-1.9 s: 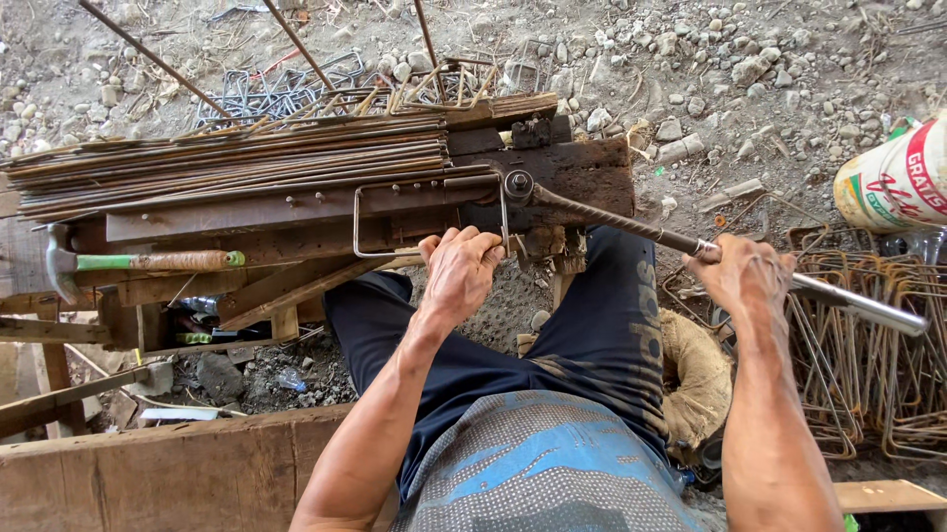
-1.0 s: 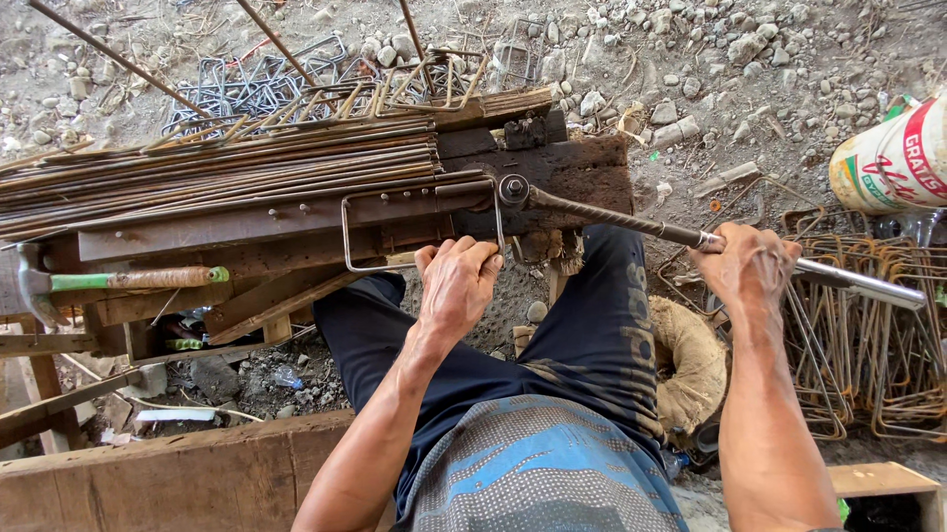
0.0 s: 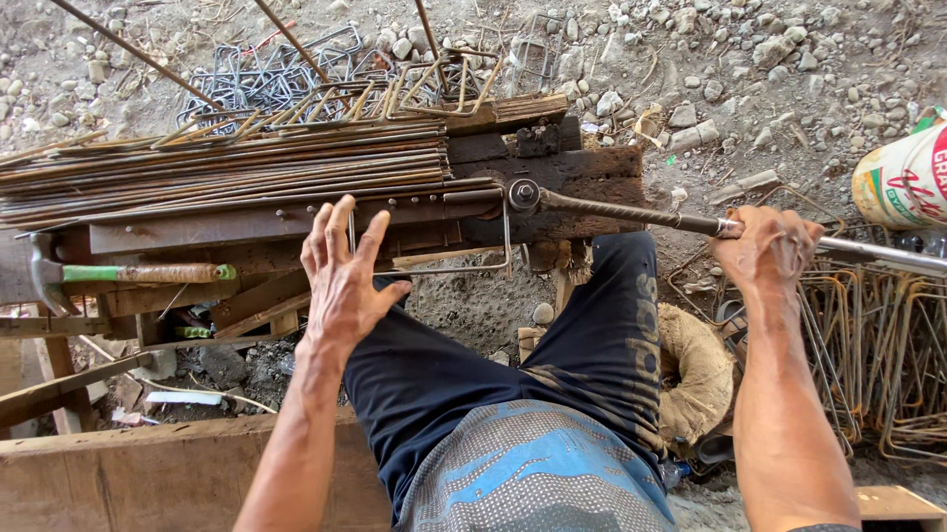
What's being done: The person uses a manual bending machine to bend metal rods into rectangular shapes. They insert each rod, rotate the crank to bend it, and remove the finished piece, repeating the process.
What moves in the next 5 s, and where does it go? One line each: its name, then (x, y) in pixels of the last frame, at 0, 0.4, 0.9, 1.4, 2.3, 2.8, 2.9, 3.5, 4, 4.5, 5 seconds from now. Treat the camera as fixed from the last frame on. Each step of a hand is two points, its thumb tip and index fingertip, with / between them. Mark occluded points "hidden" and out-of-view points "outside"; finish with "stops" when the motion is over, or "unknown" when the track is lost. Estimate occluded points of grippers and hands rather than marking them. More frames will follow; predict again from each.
long metal bending lever: (734, 229) (733, 217) (731, 216) (734, 215) (725, 165) (687, 83) (676, 70) (671, 69) (665, 63) (662, 64) (660, 70)
rectangular bent metal rod: (431, 229) (430, 227) (342, 105) (463, 261) (468, 266) (470, 268) (470, 268) (469, 267) stops
left hand: (407, 288)/(385, 214) (378, 276)/(393, 197) (292, 187)/(338, 181) (510, 342)/(508, 305) (522, 330)/(495, 276) (517, 334)/(503, 279) (521, 331)/(505, 277) (518, 329)/(503, 275) (517, 292)/(488, 229) (508, 293)/(512, 236) (512, 294)/(512, 239)
right hand: (709, 220)/(737, 239) (699, 210)/(730, 225) (704, 210)/(729, 226) (707, 205)/(732, 227) (700, 162)/(734, 182) (682, 84)/(691, 92) (675, 77)/(683, 79) (663, 69)/(675, 79) (663, 81)/(668, 74) (659, 78)/(666, 69) (667, 81)/(673, 72)

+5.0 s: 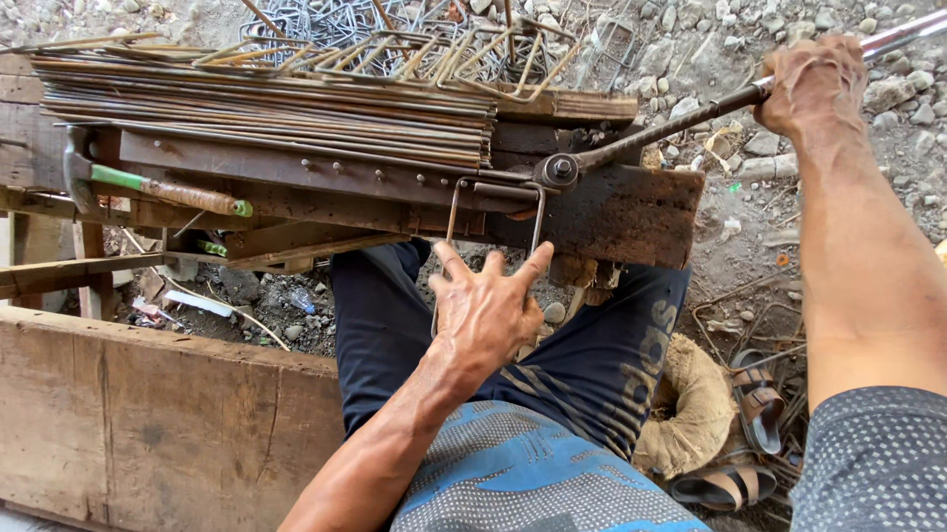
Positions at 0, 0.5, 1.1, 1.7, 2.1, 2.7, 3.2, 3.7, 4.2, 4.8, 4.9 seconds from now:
long metal bending lever: (764, 90) (793, 169) (727, 396) (783, 306) (693, 423) (709, 416) (747, 380) (750, 375) (747, 378) (751, 359) (754, 354)
rectangular bent metal rod: (491, 256) (491, 251) (490, 251) (493, 252) (492, 248) (498, 255) (563, 233) (530, 224) (522, 59) stops
left hand: (530, 303)/(546, 245) (527, 301)/(546, 242) (532, 301)/(550, 238) (538, 299)/(545, 220) (537, 295)/(539, 227) (468, 318)/(487, 307) (539, 330)/(543, 307) (480, 354)/(504, 313) (460, 102)/(431, 57) (480, 107)/(488, 61) (452, 114)/(461, 80)
right hand: (767, 104)/(778, 95) (755, 166)/(805, 179) (683, 354)/(722, 392) (756, 272)/(782, 308) (667, 386)/(684, 413) (678, 380)/(703, 399) (706, 339)/(740, 368) (710, 337)/(742, 361) (708, 342)/(732, 368) (712, 329)/(744, 362) (713, 327)/(749, 354)

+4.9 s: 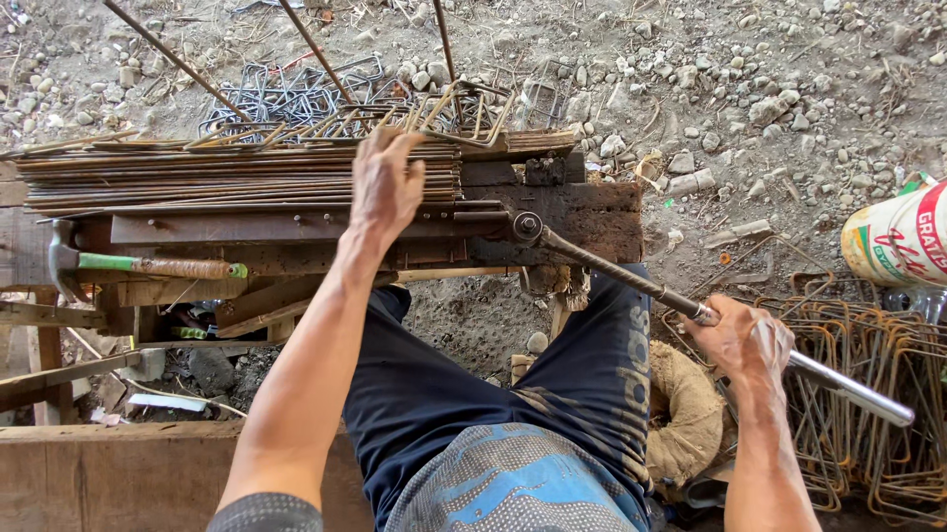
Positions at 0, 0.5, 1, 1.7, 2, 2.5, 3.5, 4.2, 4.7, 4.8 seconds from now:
long metal bending lever: (712, 316) (722, 287) (727, 258) (659, 100) stops
long thin metal rod: hidden (252, 206) (321, 222) (654, 411) (624, 366) (501, 293) (349, 240) (323, 211) stops
left hand: (419, 165)/(423, 137) (399, 191)/(404, 187) (492, 241)/(500, 238) (618, 452)/(641, 455) (547, 351)/(562, 354) (472, 279)/(485, 277) (296, 238)/(288, 235) (287, 209)/(284, 209) (348, 217)/(337, 202) (348, 214)/(336, 202)
right hand: (677, 312)/(712, 330) (693, 283)/(724, 301) (682, 280)/(698, 248) (678, 320)/(656, 306) (708, 391)/(692, 384) (577, 337)/(567, 325) (598, 237)/(603, 232) (541, 206)/(546, 206) stops

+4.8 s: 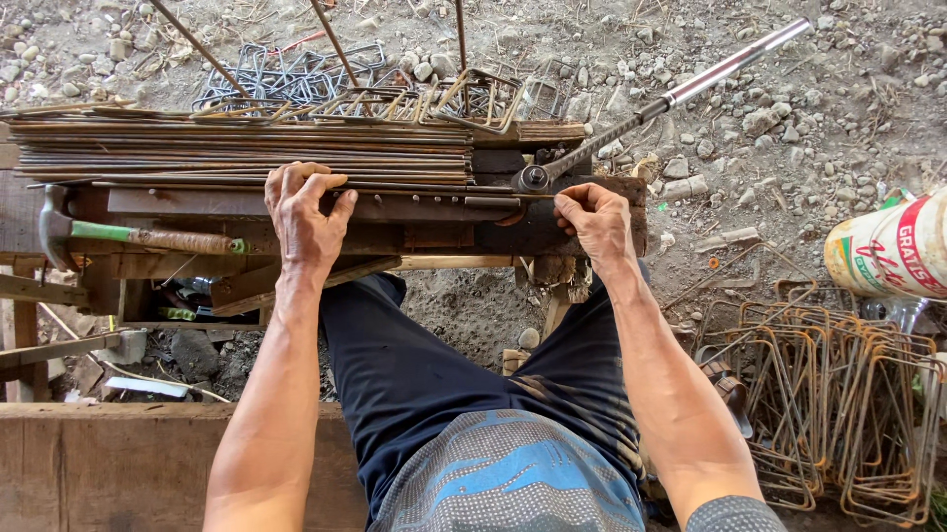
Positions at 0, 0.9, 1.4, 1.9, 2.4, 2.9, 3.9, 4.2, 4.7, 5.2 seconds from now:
long thin metal rod: (326, 188) (295, 188) (290, 188) stops
right hand: (555, 197)/(557, 197) (541, 195)/(544, 196) (536, 195)/(540, 197) (536, 197)/(540, 197) (545, 192)/(546, 198) (476, 531)/(457, 526) outside/(515, 498) outside/(477, 528) (491, 477)/(476, 517) (388, 518)/(445, 502)

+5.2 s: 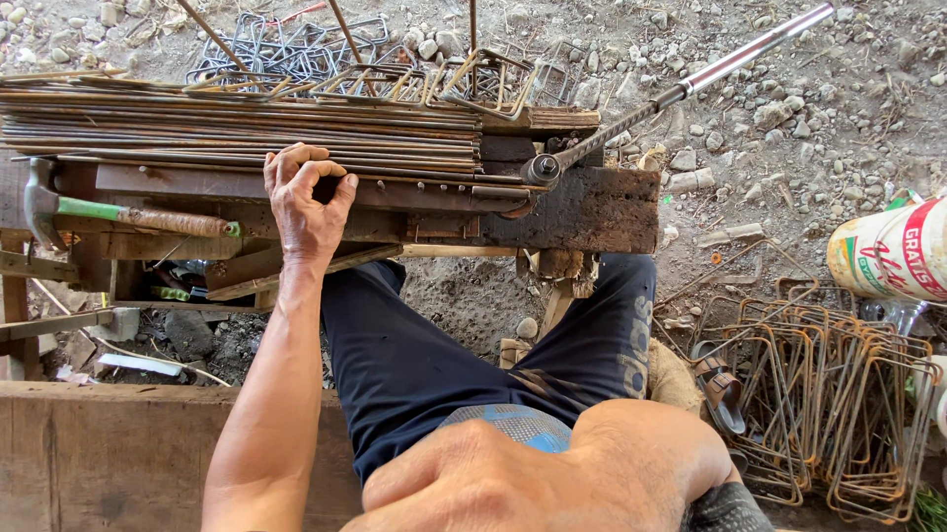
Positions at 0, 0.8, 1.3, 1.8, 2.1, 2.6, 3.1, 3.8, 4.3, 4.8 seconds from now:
long metal bending lever: (687, 87) (687, 87) (687, 87) (687, 86) (692, 93) (696, 109) (704, 112) (747, 269) (707, 347) (737, 290)
right hand: outside outside (474, 298)/(484, 307) (656, 140)/(642, 105) (685, 115)/(677, 96) (708, 111)/(718, 120) (706, 127)/(716, 115) (709, 266)/(749, 287) (681, 341)/(707, 365) (707, 303)/(750, 284)

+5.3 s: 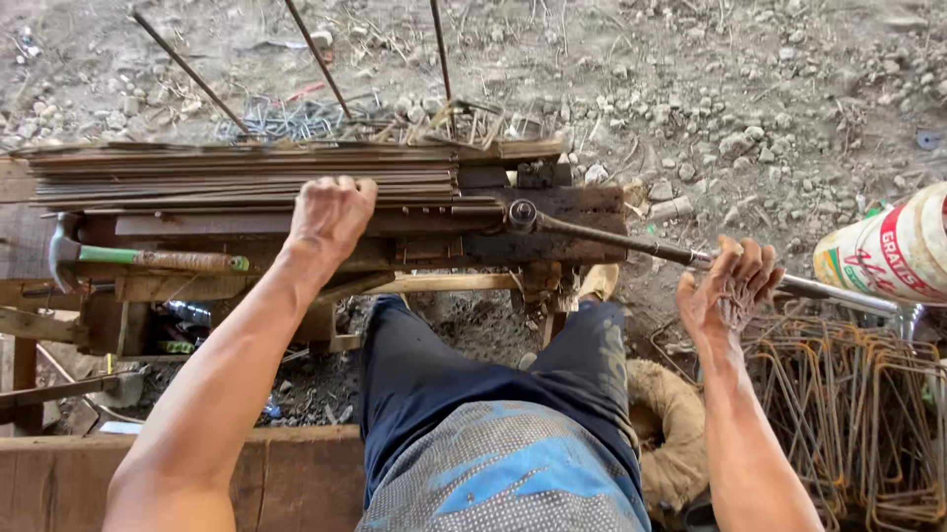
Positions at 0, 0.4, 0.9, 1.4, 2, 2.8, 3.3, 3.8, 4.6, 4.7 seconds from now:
long metal bending lever: (710, 262) (704, 232) (675, 160) (636, 116) stops
long thin metal rod: (281, 210) (278, 209) (285, 210) (364, 182) (505, 127) (649, 246) (634, 234) (613, 214) (623, 202) (621, 201)
left hand: (344, 211)/(351, 203) (346, 201)/(353, 204) (344, 212)/(340, 217) (371, 186)/(392, 175) (528, 166)/(534, 135) (351, 257)/(352, 243) (375, 222)/(377, 198) (397, 223)/(395, 208) (403, 225)/(398, 206) (401, 225)/(392, 198)
right hand: (687, 285)/(722, 247) (692, 269)/(716, 213) (657, 205)/(679, 145) (639, 203)/(651, 166) (554, 260)/(557, 228) (636, 250)/(632, 241) (606, 232)/(604, 240) (601, 217)/(597, 220) (607, 210)/(602, 205) (605, 210)/(600, 206)

